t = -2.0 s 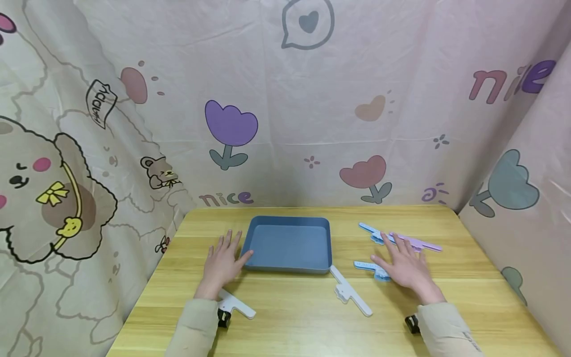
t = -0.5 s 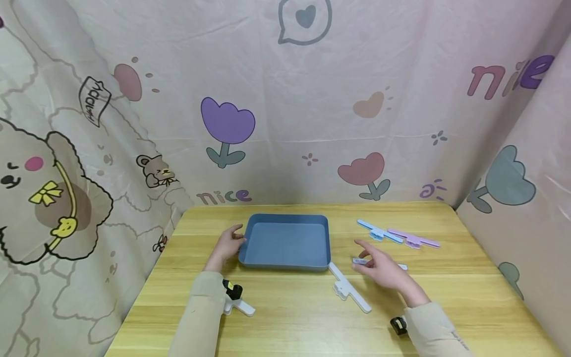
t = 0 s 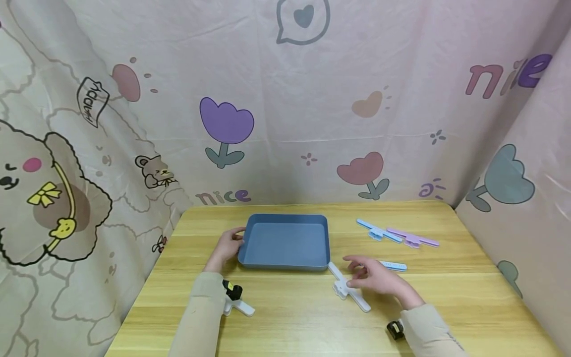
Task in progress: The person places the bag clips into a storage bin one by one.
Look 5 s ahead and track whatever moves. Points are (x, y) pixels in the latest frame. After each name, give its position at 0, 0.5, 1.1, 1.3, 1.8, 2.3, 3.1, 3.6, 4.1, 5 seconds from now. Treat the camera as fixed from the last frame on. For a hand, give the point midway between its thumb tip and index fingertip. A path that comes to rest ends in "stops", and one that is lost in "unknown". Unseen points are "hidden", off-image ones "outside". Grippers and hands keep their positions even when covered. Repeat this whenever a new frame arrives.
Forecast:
white bag clip: (347, 287) (346, 286) (347, 286) (347, 286) (344, 288) (340, 264) (314, 241) (318, 244) (322, 248) (322, 248)
right hand: (341, 273) (336, 289) (335, 293) (337, 292) (339, 287) (335, 260) (310, 235) (311, 241) (313, 243) (355, 243)

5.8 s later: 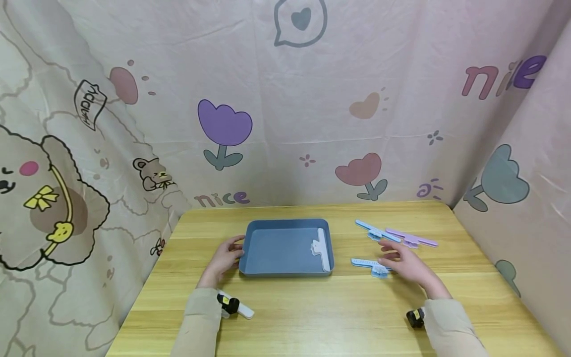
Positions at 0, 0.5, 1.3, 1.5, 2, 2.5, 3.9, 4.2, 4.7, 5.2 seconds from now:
light blue bag clip: (377, 267) (377, 270) (377, 272) (376, 269) (374, 269) (371, 268) (350, 247) (333, 241) (313, 236) (304, 238)
right hand: (376, 252) (378, 258) (372, 271) (367, 268) (364, 271) (360, 267) (343, 243) (327, 236) (304, 233) (293, 237)

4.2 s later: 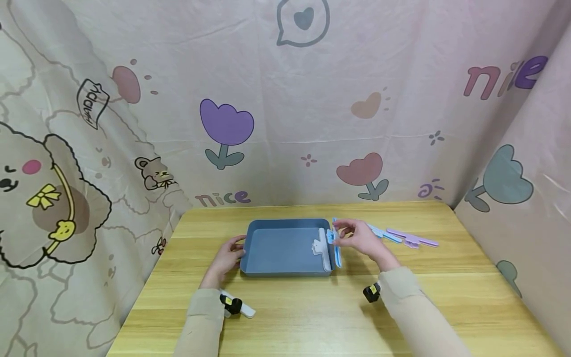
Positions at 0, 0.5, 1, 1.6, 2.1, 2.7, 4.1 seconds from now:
light blue bag clip: (335, 241) (314, 236) (306, 238) (306, 246) (312, 247) stops
right hand: (329, 236) (306, 233) (295, 236) (293, 244) (299, 244) (307, 236) (371, 228)

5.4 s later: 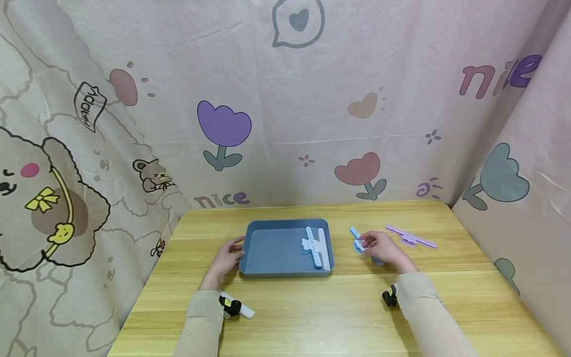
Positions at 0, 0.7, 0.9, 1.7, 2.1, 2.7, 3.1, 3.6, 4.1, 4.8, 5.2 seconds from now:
light blue bag clip: (363, 246) (362, 247) (360, 248) (360, 249) (360, 249) (360, 249) (352, 244) (335, 238) (313, 236) (297, 240) (293, 247)
right hand: (358, 250) (353, 247) (351, 249) (348, 251) (348, 251) (348, 249) (342, 243) (326, 236) (303, 235) (284, 239) (280, 245)

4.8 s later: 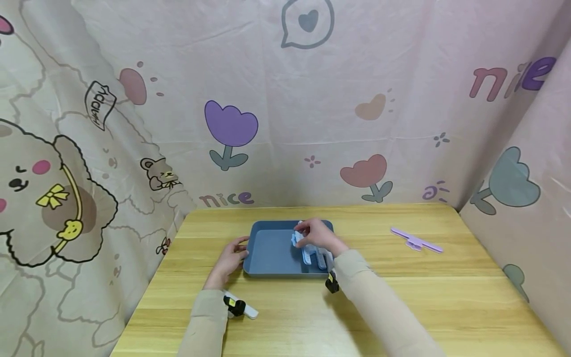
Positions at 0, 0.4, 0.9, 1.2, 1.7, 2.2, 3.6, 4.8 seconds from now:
purple bag clip: (416, 242) (416, 242) (416, 242) (416, 242) (416, 242) (416, 242) (408, 240) (397, 248)
right hand: (289, 240) (285, 246) (291, 247) (298, 241) (328, 231) (369, 236) (403, 244) (391, 248)

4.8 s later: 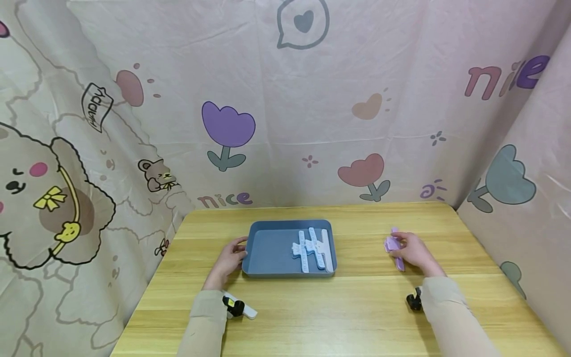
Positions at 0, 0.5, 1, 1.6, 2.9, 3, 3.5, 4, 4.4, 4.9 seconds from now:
purple bag clip: (394, 247) (394, 247) (394, 248) (387, 247) (315, 243) (311, 241) (292, 242) (285, 244) (284, 247) (285, 249)
right hand: (388, 246) (386, 247) (385, 246) (379, 241) (304, 240) (299, 240) (281, 240) (273, 242) (271, 246) (281, 238)

